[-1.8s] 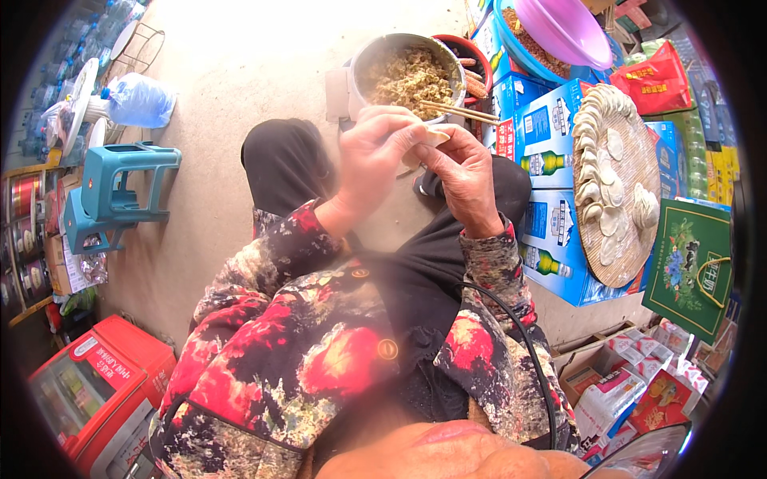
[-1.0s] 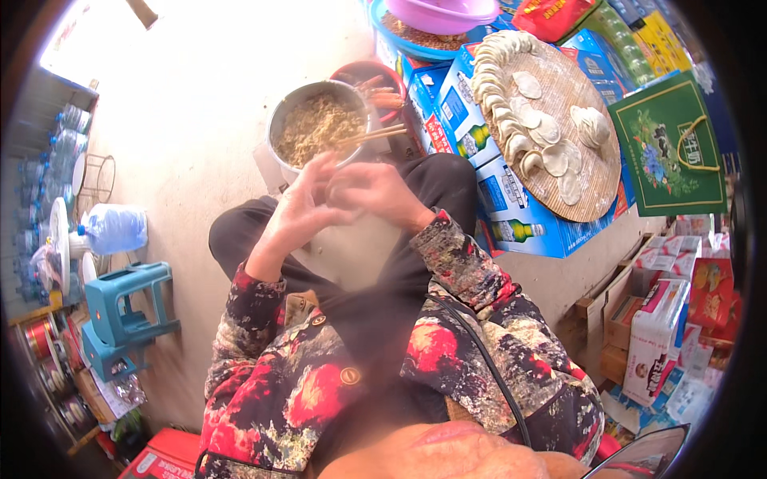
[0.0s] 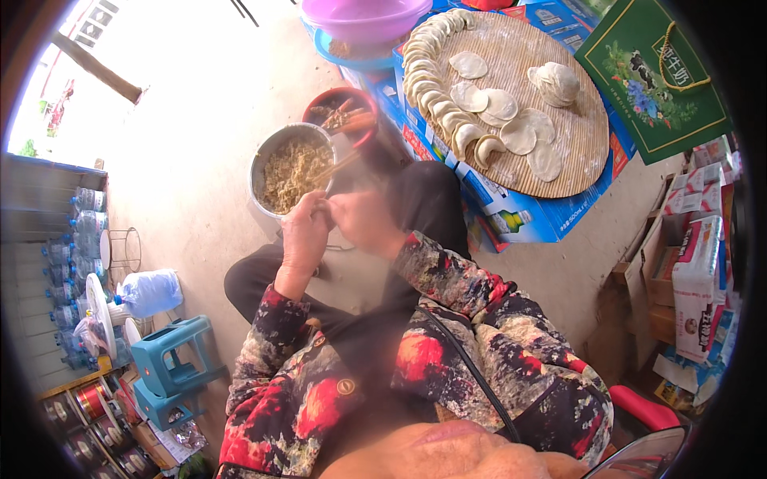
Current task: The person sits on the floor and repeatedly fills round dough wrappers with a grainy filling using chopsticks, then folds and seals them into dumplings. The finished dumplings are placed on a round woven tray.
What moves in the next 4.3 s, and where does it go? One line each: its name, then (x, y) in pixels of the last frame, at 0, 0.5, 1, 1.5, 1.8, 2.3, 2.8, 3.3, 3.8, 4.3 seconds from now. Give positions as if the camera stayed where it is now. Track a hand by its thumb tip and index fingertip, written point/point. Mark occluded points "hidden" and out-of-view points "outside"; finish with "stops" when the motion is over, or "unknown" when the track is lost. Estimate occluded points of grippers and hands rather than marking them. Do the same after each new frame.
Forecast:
crescent dumpling: hidden hidden (449, 25) (451, 26) (462, 32) stops
round dough wrapper: (469, 65) (469, 65) (469, 65) (469, 65) (469, 65) (452, 67) (385, 30) (215, 235) (211, 254) (210, 259)
pair of wooden chopsticks: (336, 166) (336, 166) (336, 166) (336, 166) (336, 166) (336, 166) (316, 181) (298, 194) (266, 203) (279, 209)
left hand: (319, 209)/(322, 194) (358, 53)/(378, 31) (436, 20)/(456, 25) (442, 22)/(459, 22) (438, 63)/(434, 49) (442, 63)/(439, 54) (378, 21)/(386, 18) (219, 233)/(218, 221) (219, 251)/(220, 242) (218, 256)/(219, 244)
right hand: (329, 206)/(334, 212) (329, 230)/(328, 225) (306, 247)/(306, 239) (301, 250)/(300, 241) (304, 249)/(305, 242) (311, 245)/(312, 237) (316, 232)/(317, 223) (316, 198)/(313, 169) (294, 191)/(292, 185) (302, 194)/(301, 190)

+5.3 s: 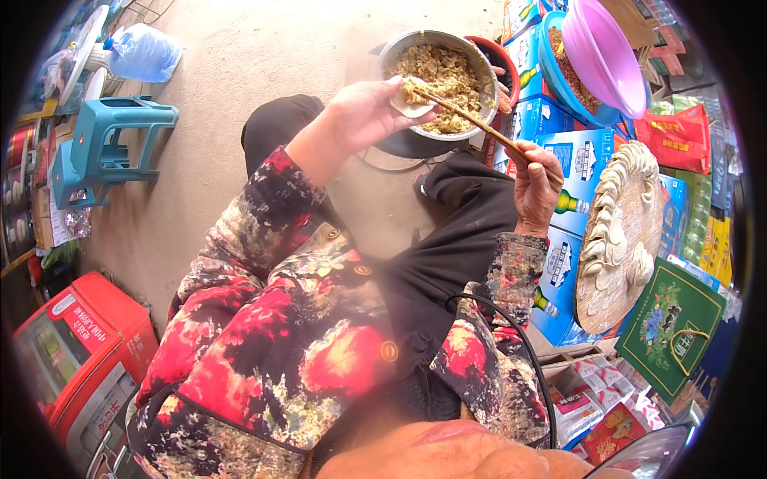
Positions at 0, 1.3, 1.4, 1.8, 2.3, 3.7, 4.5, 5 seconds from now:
round dough wrapper: (411, 99) (424, 101) (422, 101) (430, 103) (417, 100) (430, 126) (441, 174) (450, 182)
pair of wooden chopsticks: (477, 123) (510, 127) (512, 126) (483, 135) (505, 120) (482, 132) stops
left hand: (398, 77)/(420, 81) (407, 86)/(429, 85) (407, 84)/(429, 85) (416, 98)/(435, 89) (417, 108)/(430, 90) (432, 116)/(443, 109) (453, 155)/(468, 145) (461, 164)/(477, 140)
right hand: (534, 167)/(529, 153) (567, 169)/(548, 150) (563, 161)/(546, 147) (490, 131)/(485, 128) (566, 147)/(544, 137) (466, 157)/(463, 157) (464, 165)/(460, 158) (466, 170)/(468, 161)

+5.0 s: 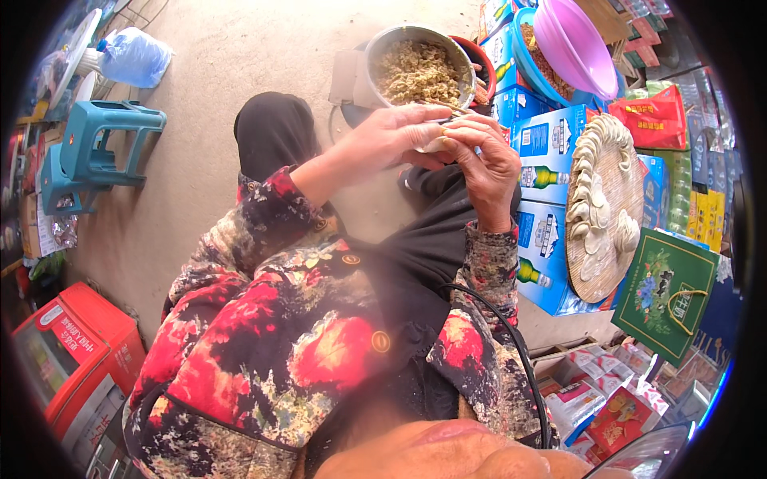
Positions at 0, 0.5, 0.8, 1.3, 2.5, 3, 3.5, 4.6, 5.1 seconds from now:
round dough wrapper: (434, 141) (438, 136) (440, 138) (452, 134) (452, 139) stops
left hand: (441, 135)/(454, 116) (441, 147)/(450, 124) (445, 151)/(454, 127) (437, 139)/(449, 118) (449, 151)/(459, 127) (452, 152)/(454, 125) (447, 156)/(453, 137) (451, 151)/(452, 143) (431, 124)/(433, 118)
right hand: (446, 143)/(447, 133) (453, 140)/(459, 128) (453, 137)/(460, 123) (465, 150)/(472, 126) (473, 144)/(478, 128) (474, 139)/(478, 133) (462, 143)/(467, 139) (458, 144)/(459, 125) (448, 151)/(443, 135)

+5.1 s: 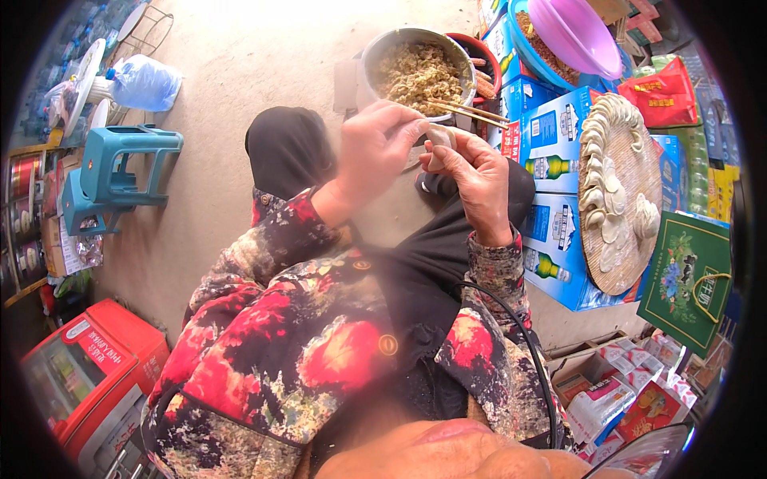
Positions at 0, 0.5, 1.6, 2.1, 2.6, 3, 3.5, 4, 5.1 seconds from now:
round dough wrapper: (440, 137) (439, 134) (449, 140) (448, 142) (458, 155) (465, 156) hidden hidden hidden
left hand: (417, 123)/(419, 117) (415, 121)/(422, 119) (423, 124)/(430, 125) (431, 127)/(436, 124) (441, 141)/(442, 136) (449, 144)/(447, 136) (443, 143)/(451, 137) (449, 144)/(459, 143) (512, 91)/(535, 90)
right hand: (438, 148)/(433, 132) (440, 147)/(434, 130) (447, 147)/(443, 131) (443, 153)/(442, 133) (437, 156)/(440, 135) (440, 157)/(440, 139) (442, 156)/(439, 140) (440, 157)/(435, 141) (451, 142)/(451, 130)

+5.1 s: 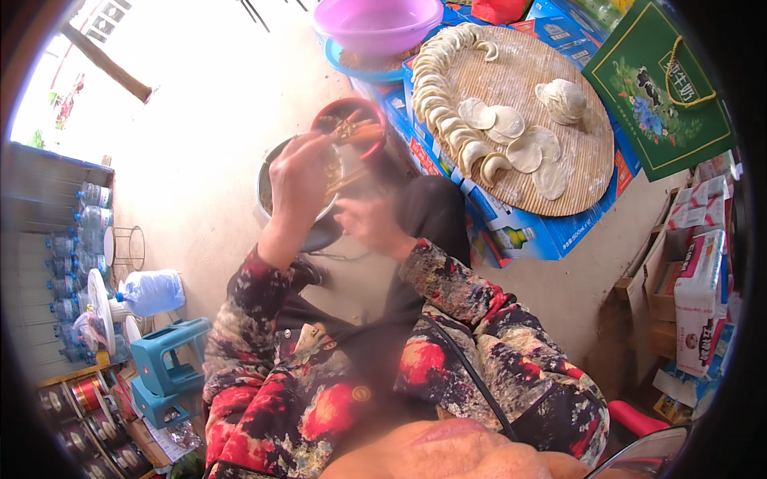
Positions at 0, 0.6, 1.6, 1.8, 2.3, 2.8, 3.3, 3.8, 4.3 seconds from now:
round dough wrapper: hidden (462, 35) (470, 57) stops
round dough wrapper: (477, 114) (477, 114) (457, 118) (457, 118) (267, 134) (275, 251) (272, 255) stops
pair of wooden chopsticks: (346, 182) (346, 182) (346, 182) (346, 182) (346, 182) (330, 186) (286, 190) (289, 189) (295, 188)
left hand: (323, 156)/(335, 136) (446, 32)/(466, 35) (455, 114)/(456, 101) (455, 113)/(455, 103) (247, 128)/(265, 116) (269, 250)/(277, 236) (268, 254)/(276, 239) stops
right hand: (341, 217)/(338, 207) (316, 236)/(318, 223) (316, 243)/(318, 231) (319, 240)/(321, 229) (336, 226)/(338, 213) (337, 181)/(339, 169) (307, 176)/(307, 173) (313, 169)/(310, 165) (316, 169)/(313, 166)

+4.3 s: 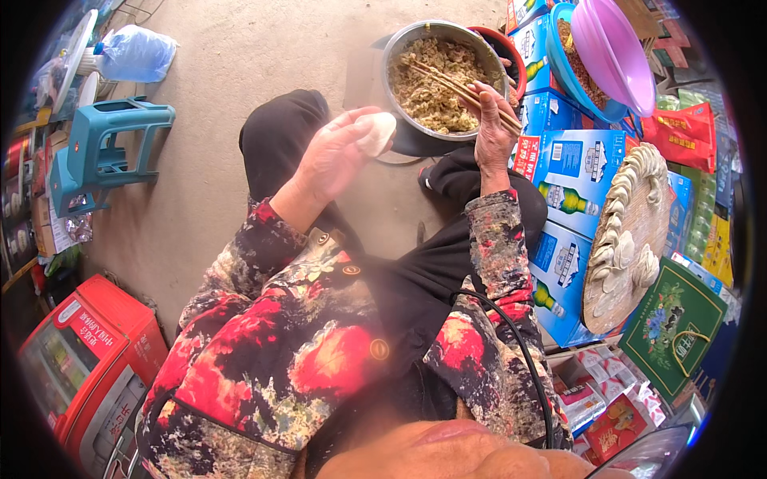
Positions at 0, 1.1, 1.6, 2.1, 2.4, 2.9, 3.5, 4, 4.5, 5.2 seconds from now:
round dough wrapper: (378, 133) (384, 136) (413, 99) (421, 109) (424, 113) (424, 106) (446, 144) (455, 163) (447, 174) (467, 179)
pair of wooden chopsticks: (467, 95) (492, 101) (522, 124) (516, 141) (515, 136) (496, 132) (489, 142) stops
left hand: (363, 120)/(378, 109) (371, 122)/(388, 113) (398, 78)/(420, 77) (419, 100)/(433, 92) (420, 104)/(434, 94) (416, 108)/(433, 89) (435, 122)/(463, 125) (456, 160)/(476, 147) (457, 173)/(471, 138) (467, 197)/(481, 166)
right hand: (487, 95)/(478, 85) (528, 109)/(513, 97) (577, 145)/(552, 122) (572, 151)/(551, 130) (580, 156)/(556, 132) (510, 123)/(502, 118) (475, 166)/(481, 150) (463, 179)/(468, 168) (458, 191)/(461, 183) (474, 189)/(487, 177)

